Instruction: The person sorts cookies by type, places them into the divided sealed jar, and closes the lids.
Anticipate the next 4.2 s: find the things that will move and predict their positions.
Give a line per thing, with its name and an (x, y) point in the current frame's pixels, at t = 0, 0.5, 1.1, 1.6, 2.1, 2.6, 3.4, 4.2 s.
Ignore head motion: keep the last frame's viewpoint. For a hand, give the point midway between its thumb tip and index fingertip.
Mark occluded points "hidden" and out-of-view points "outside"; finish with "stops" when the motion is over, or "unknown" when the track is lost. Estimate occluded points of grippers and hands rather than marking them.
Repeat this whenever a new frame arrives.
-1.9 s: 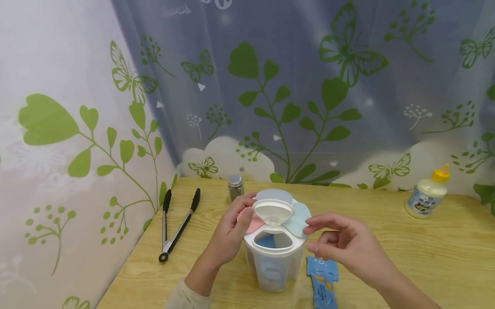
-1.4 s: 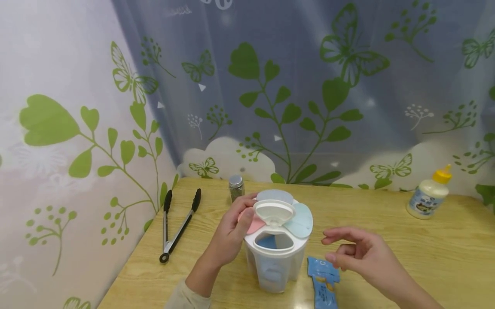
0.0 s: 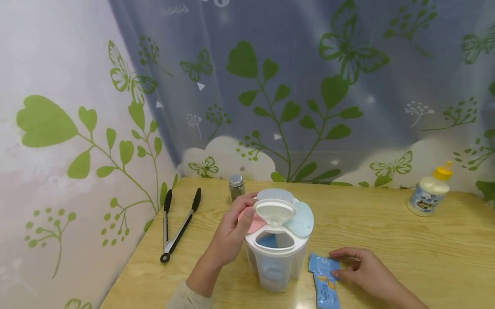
light blue cookie packet: (323, 265) (330, 255) (333, 257) (340, 254) (339, 251) (334, 245) (289, 217) hidden
right hand: (326, 258) (329, 257) (336, 244) (337, 234) (337, 231) (332, 223) (303, 209) (296, 222)

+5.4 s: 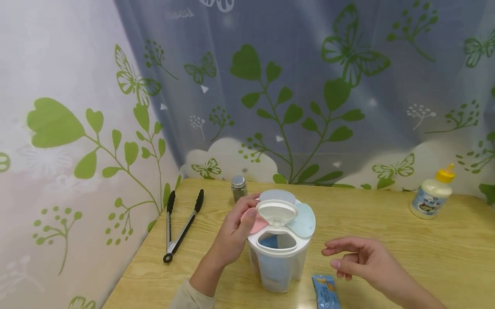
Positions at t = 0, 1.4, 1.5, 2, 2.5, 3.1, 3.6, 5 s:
blue cookie packet with yellow print: (326, 292) (326, 292) (327, 292) (328, 291) (333, 286) (337, 263) (330, 249) (283, 234)
right hand: (326, 248) (322, 280) (322, 280) (324, 281) (329, 271) (335, 248) (329, 235) (290, 231)

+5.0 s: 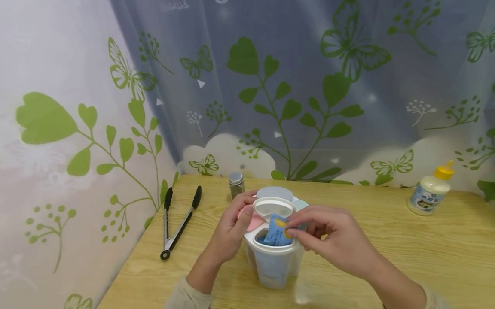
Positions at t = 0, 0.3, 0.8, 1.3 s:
white flip lid of the divided jar: (274, 207) (274, 207) (274, 233) (274, 236)
left hand: (257, 205) (257, 205) (258, 203) (264, 213)
right hand: (287, 229) (292, 224) (293, 220) (285, 217)

